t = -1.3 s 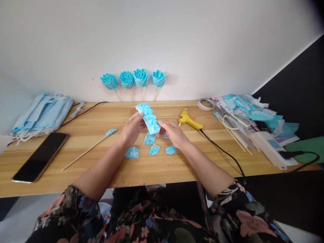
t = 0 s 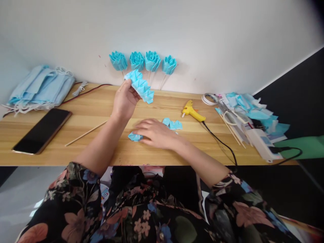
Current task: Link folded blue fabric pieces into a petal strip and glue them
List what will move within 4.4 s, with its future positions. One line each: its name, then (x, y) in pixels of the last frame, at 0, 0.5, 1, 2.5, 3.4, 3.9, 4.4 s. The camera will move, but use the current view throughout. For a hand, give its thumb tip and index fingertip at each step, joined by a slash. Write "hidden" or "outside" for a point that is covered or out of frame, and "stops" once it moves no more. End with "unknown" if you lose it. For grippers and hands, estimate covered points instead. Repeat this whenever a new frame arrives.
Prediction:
blue fabric petal strip: (140, 86) (138, 84) (143, 89) (155, 101) (153, 96) (149, 93) (151, 93)
yellow hot glue gun: (192, 112) (192, 112) (192, 112) (191, 110) (201, 102) (191, 104) (184, 110)
folded blue fabric petal: (135, 137) (158, 135) stops
left hand: (130, 74)/(137, 79) (127, 73)/(134, 80) (130, 76)/(140, 83) (155, 98)/(157, 97) (156, 104)/(157, 92) (154, 101)/(152, 90) (155, 102)/(154, 89)
right hand: (140, 139)/(133, 135) (157, 115)/(153, 114) (150, 100)/(150, 100) (197, 116)/(194, 109) (202, 100)/(197, 109) (187, 110)/(183, 115) (181, 116)/(175, 119)

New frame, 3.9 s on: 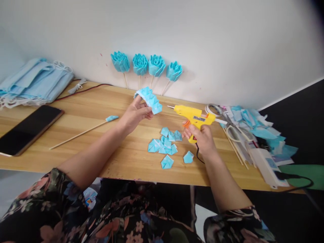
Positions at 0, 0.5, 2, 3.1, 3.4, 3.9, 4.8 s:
yellow hot glue gun: (193, 117) (184, 122) (182, 122) (184, 121) (185, 120) (204, 126) (208, 128)
folded blue fabric petal: (175, 136) (175, 136) (175, 136) (175, 136) (175, 136) (175, 136) (166, 127)
right hand: (188, 124)/(183, 127) (181, 129)/(174, 131) (179, 129)/(179, 137) (180, 127)/(178, 132) (179, 126)/(180, 128) (205, 131)/(207, 122) (169, 120)/(170, 120)

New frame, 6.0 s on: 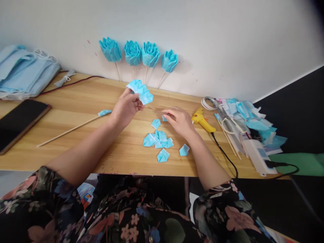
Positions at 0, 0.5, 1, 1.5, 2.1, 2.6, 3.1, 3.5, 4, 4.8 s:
blue fabric petal strip: (141, 91) (143, 92) (144, 93) (150, 98) (153, 100) (153, 100) (153, 100) (154, 101) stops
folded blue fabric petal: (156, 124) (178, 109) (193, 106) (160, 116) (160, 113) (161, 113) (161, 114) (161, 113) hidden hidden
left hand: (142, 95)/(140, 91) (141, 92)/(140, 91) (144, 96)/(144, 93) (154, 108)/(152, 93) (156, 108)/(154, 95) (157, 108)/(156, 95) (160, 111)/(156, 96) (159, 110)/(154, 96) (161, 115)/(158, 98) (160, 115)/(158, 96)
right hand: (164, 115)/(160, 113) (172, 108)/(171, 110) (186, 106)/(184, 105) (164, 112)/(168, 103) (165, 110)/(168, 101) (165, 110)/(168, 102) (165, 110)/(167, 102) (169, 106)/(163, 103) (158, 115)/(161, 117) (164, 111)/(163, 116)

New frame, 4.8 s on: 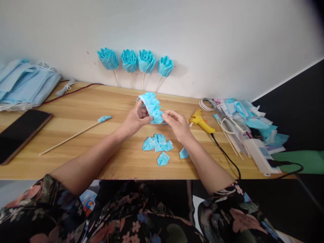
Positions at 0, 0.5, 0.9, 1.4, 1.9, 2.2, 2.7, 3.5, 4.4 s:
right hand: (162, 114)/(162, 119) (162, 114)/(162, 121) (155, 120)/(160, 123) (159, 116)/(161, 122) (162, 115)/(162, 121) (159, 117)/(162, 123) (163, 114)/(164, 124) (158, 123)/(162, 125) (160, 118)/(166, 124)

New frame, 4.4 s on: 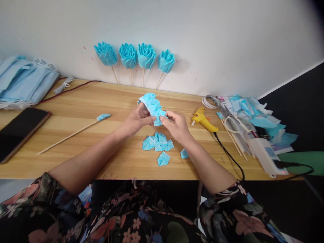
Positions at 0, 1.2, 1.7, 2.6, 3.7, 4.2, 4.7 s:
blue fabric petal strip: (153, 107) (155, 108) (156, 112) (162, 115) (158, 113) stops
left hand: (159, 119)/(157, 104) (157, 121)/(158, 103) (154, 112)/(158, 106) (160, 117)/(161, 118) (159, 120)/(149, 124) (160, 118)/(151, 123) (159, 113)/(150, 121)
right hand: (161, 117)/(166, 123) (163, 112)/(165, 122) (159, 116)/(166, 123) (163, 112)/(164, 118) (165, 110)/(169, 122) (159, 115)/(164, 123) (163, 111)/(162, 122)

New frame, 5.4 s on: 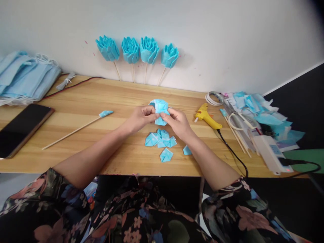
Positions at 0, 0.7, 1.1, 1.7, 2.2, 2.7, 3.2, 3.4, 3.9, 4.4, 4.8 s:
blue fabric petal strip: (160, 109) (159, 109) (162, 108) (158, 109) (161, 108) (160, 109) (155, 105) (151, 102) (152, 77) (145, 98) (144, 99)
yellow hot glue gun: (207, 117) (207, 117) (207, 117) (207, 117) (207, 117) (207, 117) (207, 117) (207, 117) (205, 116) (206, 114) (198, 105)
left hand: (164, 115)/(153, 120) (161, 112)/(152, 117) (160, 108)/(155, 117) (161, 114)/(157, 114) (160, 110)/(155, 117) (160, 112)/(154, 116) (155, 104)/(155, 111) (149, 97)/(150, 105) (152, 79)/(149, 86) (145, 100)/(148, 102) (144, 100)/(147, 103)
right hand: (159, 113)/(167, 121) (164, 110)/(166, 118) (166, 108)/(168, 117) (162, 111)/(165, 119) (164, 110)/(166, 117) (161, 112)/(167, 119) (172, 104)/(168, 109) (202, 95)/(195, 98) (206, 126)/(207, 114) (208, 119)/(206, 116) (194, 115)/(188, 111)

